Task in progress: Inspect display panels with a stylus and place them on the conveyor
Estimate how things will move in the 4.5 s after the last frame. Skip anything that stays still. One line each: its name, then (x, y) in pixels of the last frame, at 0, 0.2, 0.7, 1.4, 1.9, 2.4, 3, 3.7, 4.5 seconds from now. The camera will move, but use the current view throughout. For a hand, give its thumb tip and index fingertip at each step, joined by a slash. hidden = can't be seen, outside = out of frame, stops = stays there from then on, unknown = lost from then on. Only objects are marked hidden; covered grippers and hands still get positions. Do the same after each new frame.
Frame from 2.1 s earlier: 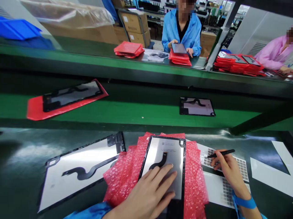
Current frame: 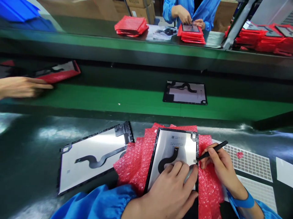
black stylus: (212, 151) (213, 151) (213, 151) (230, 149) (266, 184) (266, 198) (268, 193) (175, 140) (176, 140)
left hand: (195, 193)/(196, 168) (195, 193)/(196, 168) (195, 193)/(196, 168) (192, 189)/(195, 162) (190, 184)/(195, 162) (190, 184)/(195, 160) (186, 200)/(190, 172) (177, 180)/(180, 173) (179, 179)/(180, 173)
right hand: (209, 148)/(205, 153) (209, 149)/(205, 154) (209, 148)/(205, 154) (228, 149)/(222, 152) (261, 181)/(254, 181) (260, 194)/(253, 194) (266, 186)/(260, 191) (166, 138)/(170, 144) (165, 137)/(170, 143)

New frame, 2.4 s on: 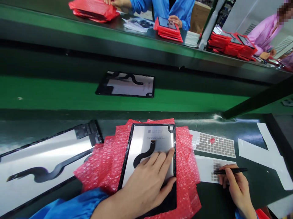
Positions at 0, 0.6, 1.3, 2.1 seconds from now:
black stylus: (231, 171) (231, 166) (151, 134) (152, 133)
left hand: (169, 174)/(173, 151) (164, 189)/(168, 162) (156, 173)/(159, 166) (158, 172)/(159, 166)
right hand: (226, 169)/(222, 170) (230, 161)/(226, 167) (140, 132)/(146, 138) (140, 132)/(146, 138)

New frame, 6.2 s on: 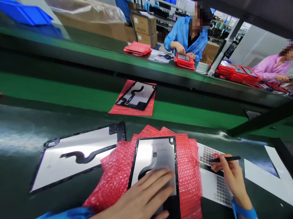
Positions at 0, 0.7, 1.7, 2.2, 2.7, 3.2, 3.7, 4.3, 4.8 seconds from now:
black stylus: (225, 159) (217, 155) (190, 152) (190, 153) (189, 153) (189, 153) (231, 168) (236, 198) (236, 198)
left hand: (161, 206)/(176, 184) (162, 201)/(176, 175) (174, 196)/(175, 172) (173, 197)/(175, 172) (173, 196)/(176, 172) (172, 197)/(175, 167) (167, 190)/(173, 164) (170, 184)/(173, 163) (168, 181)/(174, 164)
right hand: (220, 156)/(218, 156) (211, 152)/(211, 154) (186, 150)/(184, 155) (185, 151)/(184, 156) (185, 150)/(183, 156) (184, 151)/(183, 156) (227, 165)/(224, 166) (231, 194)/(228, 198) (228, 194)/(226, 198)

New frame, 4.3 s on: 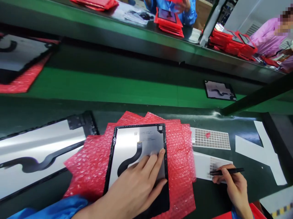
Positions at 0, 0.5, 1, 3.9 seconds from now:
black stylus: (227, 172) (227, 171) (228, 163) (197, 139)
left hand: (161, 174)/(163, 151) (160, 170)/(165, 152) (161, 183)/(168, 161) (100, 169)/(99, 174)
right hand: (223, 168)/(219, 171) (220, 169)/(218, 172) (225, 158)/(221, 163) (191, 138)/(190, 139)

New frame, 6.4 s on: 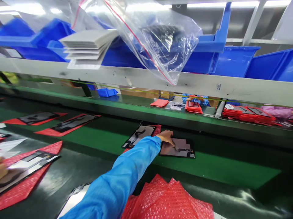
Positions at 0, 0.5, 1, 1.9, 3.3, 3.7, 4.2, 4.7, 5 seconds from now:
black stylus: hidden hidden hidden outside (244, 215) (241, 213) (247, 216) (201, 214) outside
display panel with ribbon cable: (178, 148) (176, 148) (173, 136) hidden outside outside outside outside outside
left hand: (174, 139)/(173, 136) (167, 141)/(165, 140) (163, 122)/(163, 123) unknown

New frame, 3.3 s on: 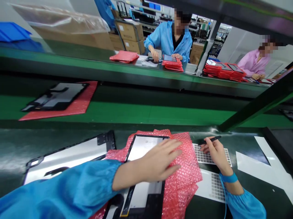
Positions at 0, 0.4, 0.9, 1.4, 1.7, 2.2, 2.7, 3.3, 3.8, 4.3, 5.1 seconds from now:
black stylus: (210, 141) (207, 140) (211, 141) (180, 147) (179, 150) (179, 151) (179, 151) (221, 164) (231, 193) (228, 192) (228, 186)
display panel with ribbon cable: (140, 175) (143, 174) (143, 175) (143, 171) (143, 171) (143, 171) (143, 171) (143, 171) (143, 171) (140, 179) (142, 181)
left hand: (178, 165)/(180, 152) (183, 188)/(185, 162) (184, 188)/(184, 162) unknown
right hand: (207, 139)/(206, 141) (204, 138)/(203, 140) (208, 136)/(207, 140) (178, 142)/(177, 149) (175, 147)/(176, 152) (174, 148)/(174, 154) (174, 148)/(173, 155) (216, 160)/(215, 162) (223, 189)/(222, 194) (221, 187)/(221, 193) (222, 182)/(223, 189)

